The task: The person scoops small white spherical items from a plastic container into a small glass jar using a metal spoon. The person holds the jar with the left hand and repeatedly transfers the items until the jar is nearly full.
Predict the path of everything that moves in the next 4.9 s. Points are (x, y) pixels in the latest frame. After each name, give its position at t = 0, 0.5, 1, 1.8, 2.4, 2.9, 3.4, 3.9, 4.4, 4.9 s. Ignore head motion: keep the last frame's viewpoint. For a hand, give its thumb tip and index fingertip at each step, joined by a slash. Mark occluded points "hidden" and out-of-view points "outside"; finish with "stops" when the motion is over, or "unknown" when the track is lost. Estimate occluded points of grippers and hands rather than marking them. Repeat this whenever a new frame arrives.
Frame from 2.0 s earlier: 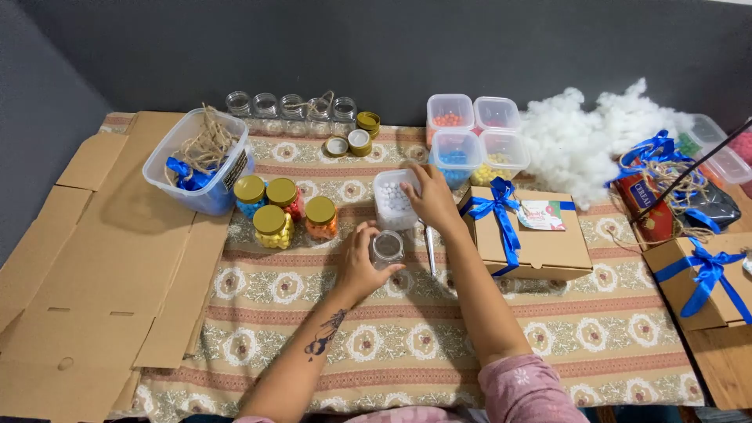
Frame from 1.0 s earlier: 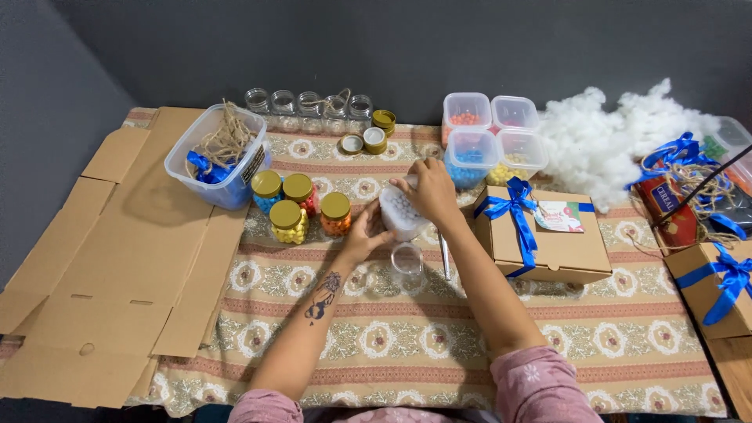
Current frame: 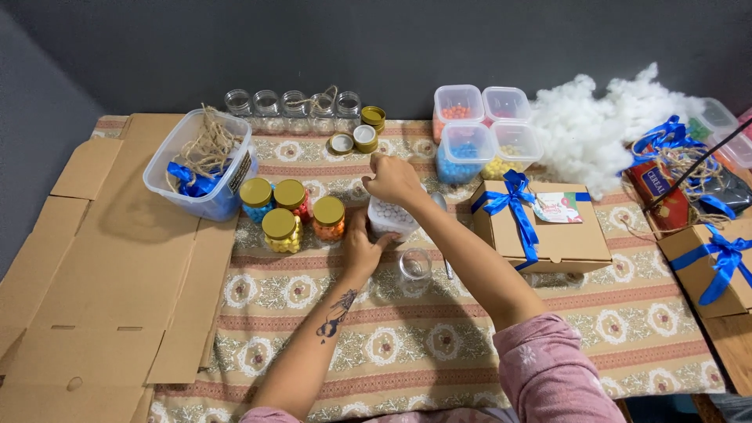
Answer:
clear plastic container of white beads with hinged lid: (391, 219) (390, 208) (393, 199) stops
small clear glass jar: (414, 269) (414, 269) (414, 269) (414, 269) (397, 258) (381, 246) (375, 239) stops
metal spoon: (447, 257) (447, 257) (447, 257) (442, 238) (440, 235) (465, 191) (428, 177) (436, 182) (433, 190) (426, 197)
left hand: (397, 237)/(372, 214) (398, 232)/(371, 209) (384, 230)/(368, 205) (377, 233)/(361, 210) (405, 283)/(388, 240) (389, 270)/(372, 229) (386, 262)/(363, 224) stops
right hand: (364, 183)/(374, 177) (384, 143)/(389, 157) (414, 131)/(423, 151) (437, 222)/(435, 204) (434, 232)/(427, 235) (485, 184)/(461, 192) (439, 171)/(424, 178) (478, 175)/(458, 182) (482, 179)/(458, 189) (467, 196)/(443, 200)

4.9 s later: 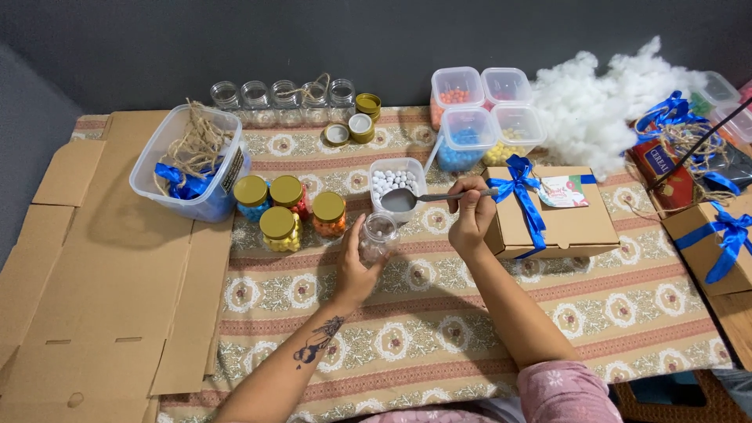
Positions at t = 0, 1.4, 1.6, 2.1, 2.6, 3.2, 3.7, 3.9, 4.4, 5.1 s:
metal spoon: (439, 196) (437, 197) (445, 191) (424, 194) (438, 178) (440, 182) (445, 187) (439, 197) (438, 187) (420, 195)
right hand: (477, 190)/(451, 194) (475, 183)/(451, 193) (483, 192)/(455, 190) (428, 185)/(423, 193) (466, 171)/(446, 181) (474, 171)/(455, 179) (487, 175)/(463, 186) (477, 183)/(452, 195) (462, 193)/(444, 194) (428, 202)/(431, 179)

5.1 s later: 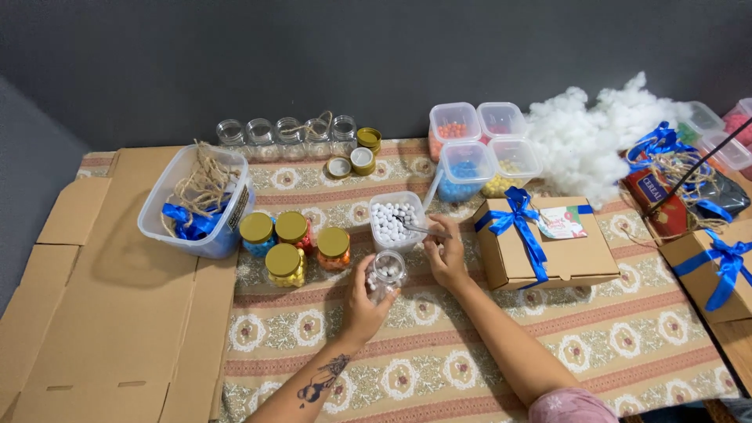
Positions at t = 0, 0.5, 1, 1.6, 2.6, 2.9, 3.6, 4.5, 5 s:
small clear glass jar: (385, 273) (386, 273) (387, 274) (386, 275) (398, 283) (382, 277) stops
metal spoon: (423, 230) (421, 229) (419, 230) (421, 228) (421, 228) (417, 215) (426, 187) (426, 198) (432, 194)
left hand: (401, 295)/(377, 259) (392, 296)/(376, 258) (393, 295)/(373, 258) (403, 297)/(374, 262) (411, 306)/(389, 265) (396, 298)/(372, 261) (395, 296)/(370, 259) stops
right hand: (430, 237)/(433, 214) (427, 242)/(427, 223) (427, 239)/(430, 223) (419, 240)/(420, 239) (460, 268)/(476, 234) (440, 207)/(425, 209) (459, 150)/(442, 167) (460, 156)/(442, 173) (480, 165)/(456, 176)

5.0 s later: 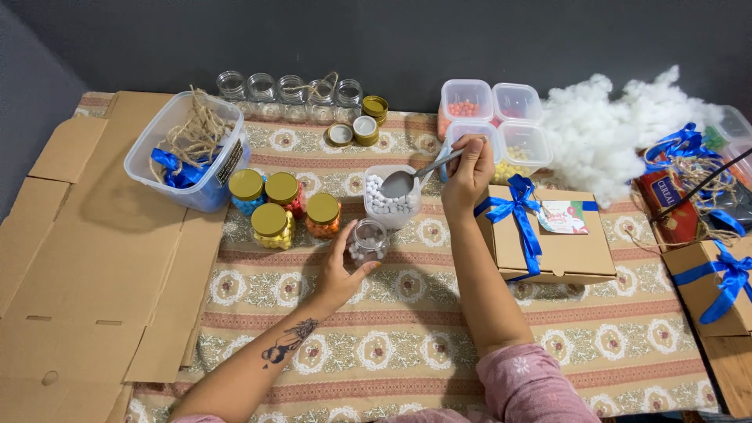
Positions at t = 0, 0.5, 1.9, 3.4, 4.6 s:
metal spoon: (429, 168) (421, 172) (420, 181) (430, 168) (420, 168)
right hand: (481, 141)/(455, 150) (460, 140)/(440, 153) (468, 145)/(444, 158) (479, 138)/(459, 149) (451, 145)/(436, 155)

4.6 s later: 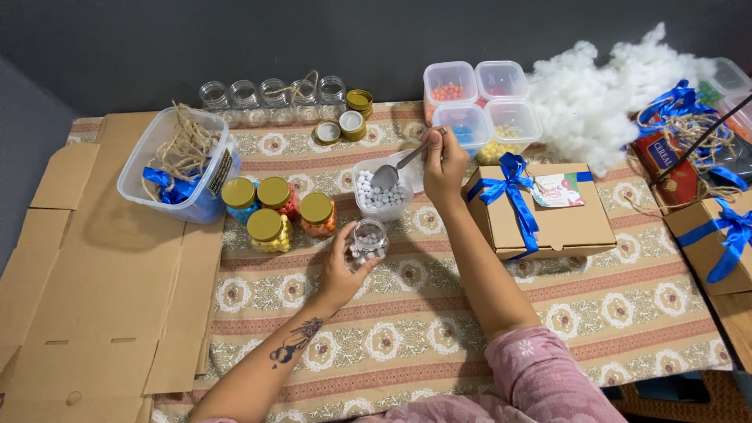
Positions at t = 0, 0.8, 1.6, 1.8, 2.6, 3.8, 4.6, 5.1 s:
metal spoon: (410, 157) (417, 160) (415, 162) (405, 153) (411, 160) (404, 174) (422, 164) (416, 190)
right hand: (437, 131)/(423, 143) (464, 123)/(446, 134) (454, 137)/(433, 145) (433, 135)/(419, 145) (451, 126)/(434, 138) (436, 132)/(418, 149) (452, 154)/(440, 161) (453, 194)/(439, 194)

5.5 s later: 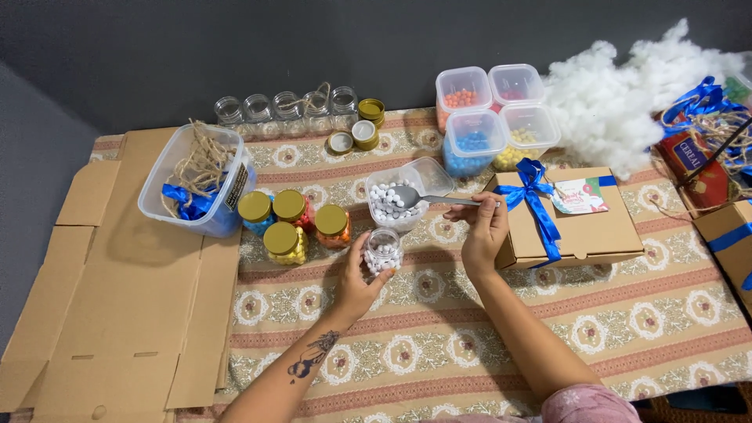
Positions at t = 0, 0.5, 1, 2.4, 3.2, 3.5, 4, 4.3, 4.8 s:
metal spoon: (442, 200) (440, 219) (434, 212) (435, 215) (427, 207) (432, 205) (436, 216) (439, 207) (430, 209)
right hand: (495, 201)/(478, 200) (499, 212)/(479, 214) (495, 220)/(472, 215) (493, 204)/(473, 204) (467, 209)/(451, 210) (482, 204)/(465, 201) (494, 209)/(475, 209) (497, 212)/(476, 205) (472, 208)/(454, 208)

